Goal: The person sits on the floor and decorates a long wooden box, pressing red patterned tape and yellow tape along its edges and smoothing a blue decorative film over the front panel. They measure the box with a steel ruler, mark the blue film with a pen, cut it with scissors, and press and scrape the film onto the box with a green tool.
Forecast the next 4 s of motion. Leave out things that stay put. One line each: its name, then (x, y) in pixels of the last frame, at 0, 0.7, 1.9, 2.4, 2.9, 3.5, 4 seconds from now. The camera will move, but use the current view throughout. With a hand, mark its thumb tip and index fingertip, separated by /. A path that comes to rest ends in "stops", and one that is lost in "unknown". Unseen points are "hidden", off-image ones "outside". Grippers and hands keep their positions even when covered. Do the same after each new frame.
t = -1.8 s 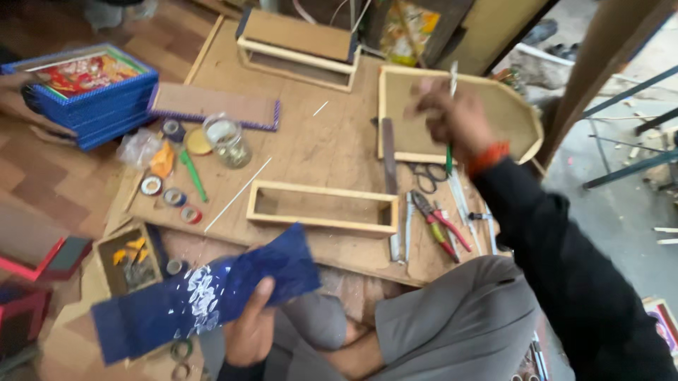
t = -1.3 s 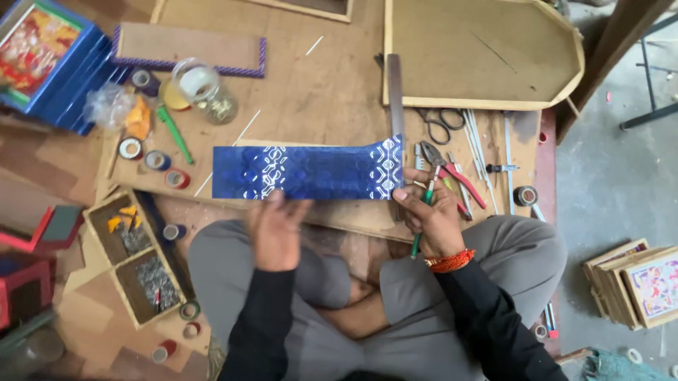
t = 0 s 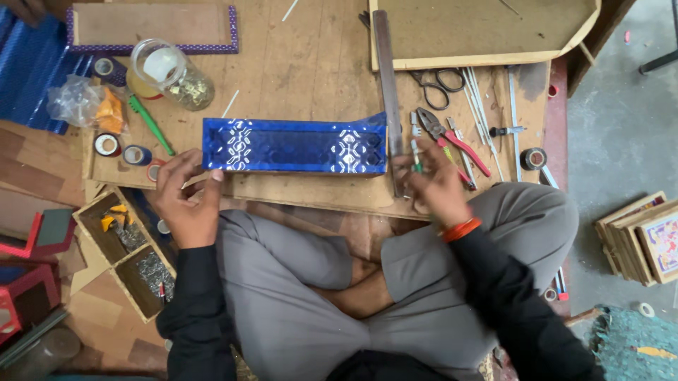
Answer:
blue patterned translucent sheet: (295, 146) (294, 141) (302, 138) (266, 112) (293, 55) outside outside
red-handled pliers: (450, 143) (440, 135) hidden hidden (487, 65) (486, 63) (476, 58)
arched wooden frame panel: (479, 19) (479, 19) hidden hidden (425, 39) (490, 44) (490, 44)
left hand: (221, 172)/(198, 152) (362, 181)/(363, 130) (350, 159)/(342, 153) (332, 155)/(318, 128) (357, 110)/(348, 90) outside outside
right hand: (406, 176)/(410, 141) (452, 160)/(450, 128) unknown

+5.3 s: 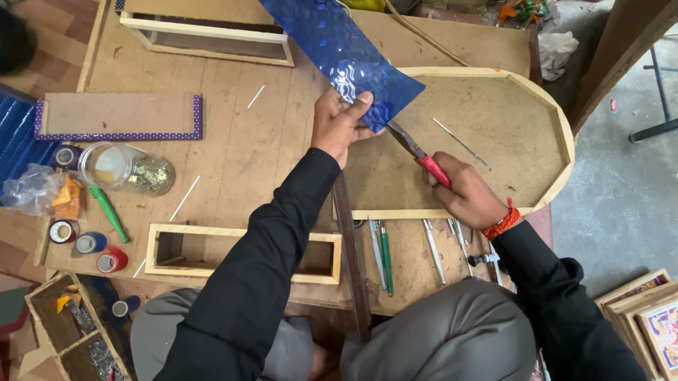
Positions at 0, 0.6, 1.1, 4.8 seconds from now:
blue patterned translucent sheet: (334, 48) (316, 43) (312, 29) hidden
red-handled pliers: (424, 159) (441, 154) hidden (464, 199)
left hand: (368, 94)/(366, 85) (357, 93)/(353, 82) (367, 112)/(355, 99) unknown

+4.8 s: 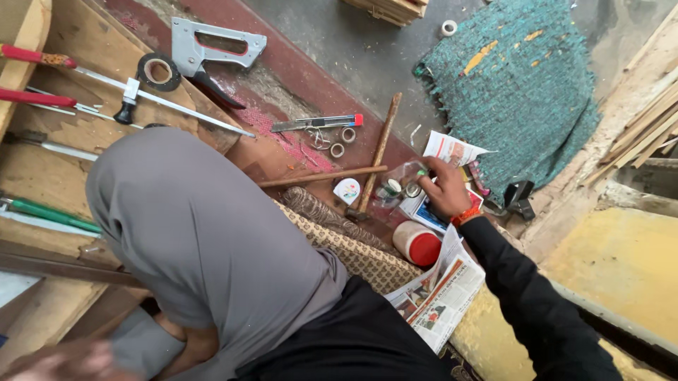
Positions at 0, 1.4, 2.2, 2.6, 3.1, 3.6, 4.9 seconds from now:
shiny multicolored tape roll: (415, 176) (400, 178) outside outside outside outside outside
right hand: (415, 173)/(417, 161) (374, 184)/(378, 161) outside (114, 361)/(43, 369) (61, 280)/outside (13, 282)/outside (40, 322)/(13, 312)

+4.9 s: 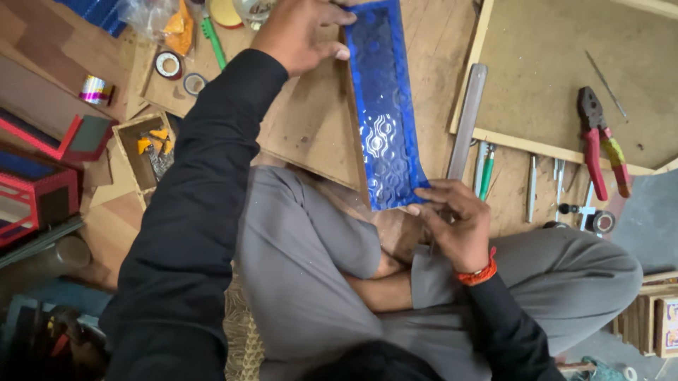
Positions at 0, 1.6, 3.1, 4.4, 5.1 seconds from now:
long steel ruler: (464, 138) hidden (392, 104) (396, 111) (395, 101)
silver pen-like scoring tool: (478, 169) hidden (464, 182) (451, 252) (437, 106)
left hand: (349, 53)/(354, 10) (381, 110)/(391, 85) (396, 171)/(394, 67) (397, 171)/(397, 67) (402, 168)/(404, 65)
right hand: (414, 208)/(421, 191) (494, 182)/(499, 139) (460, 190)/(466, 159) (442, 241)/(446, 225) (426, 95)/(430, 86)

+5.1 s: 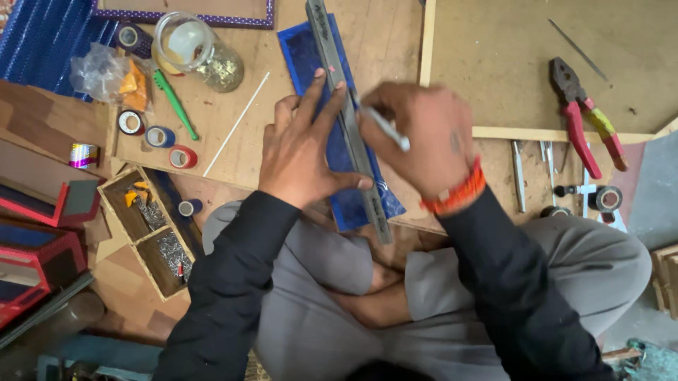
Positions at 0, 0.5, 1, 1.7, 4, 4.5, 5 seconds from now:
blue patterned translucent sheet: (335, 125) (335, 125) (335, 125) (335, 125) hidden hidden (321, 95)
green-handled cutter tool: (474, 177) (474, 177) (474, 177) (474, 177) hidden (543, 233) (460, 203)
silver pen-like scoring tool: (381, 123) (367, 29) (359, 2) (429, 269) (437, 155) stops
right hand: (363, 115)/(367, 105) (345, 25)/(348, 12) (341, 7)/outside (396, 271)/(401, 258) unknown

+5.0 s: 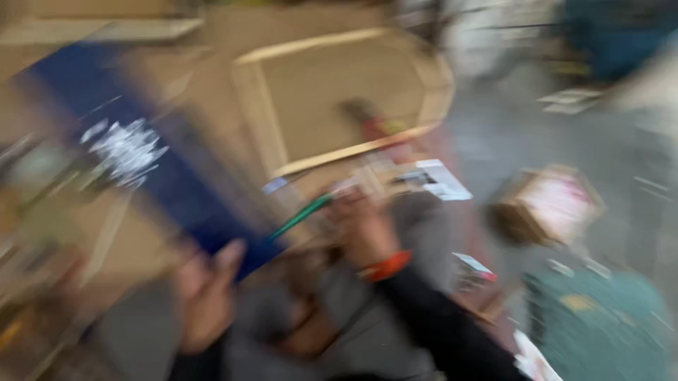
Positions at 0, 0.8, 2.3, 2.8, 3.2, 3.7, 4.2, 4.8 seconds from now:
blue patterned translucent sheet: (148, 164) (177, 176) (178, 188) (176, 194) (180, 224) (172, 225) (178, 230) (190, 249)
green-handled cutter tool: (309, 212) (322, 207) (307, 204) (304, 198) (289, 192) (294, 201) (289, 198) (278, 199)
left hand: (234, 233)/(224, 215) (218, 246)/(196, 212) (231, 265)/(209, 228) (233, 269)/(210, 234) (215, 263)/(195, 235) (210, 261)/(187, 230) (216, 270)/(192, 237) (211, 270)/(194, 245)
right hand: (356, 193)/(335, 191) (347, 187)/(335, 185) (339, 178)/(325, 175) (341, 180)/(328, 176) (330, 172)/(316, 168) (326, 178)/(314, 178) (325, 173)/(312, 171) (315, 169)/(301, 168)

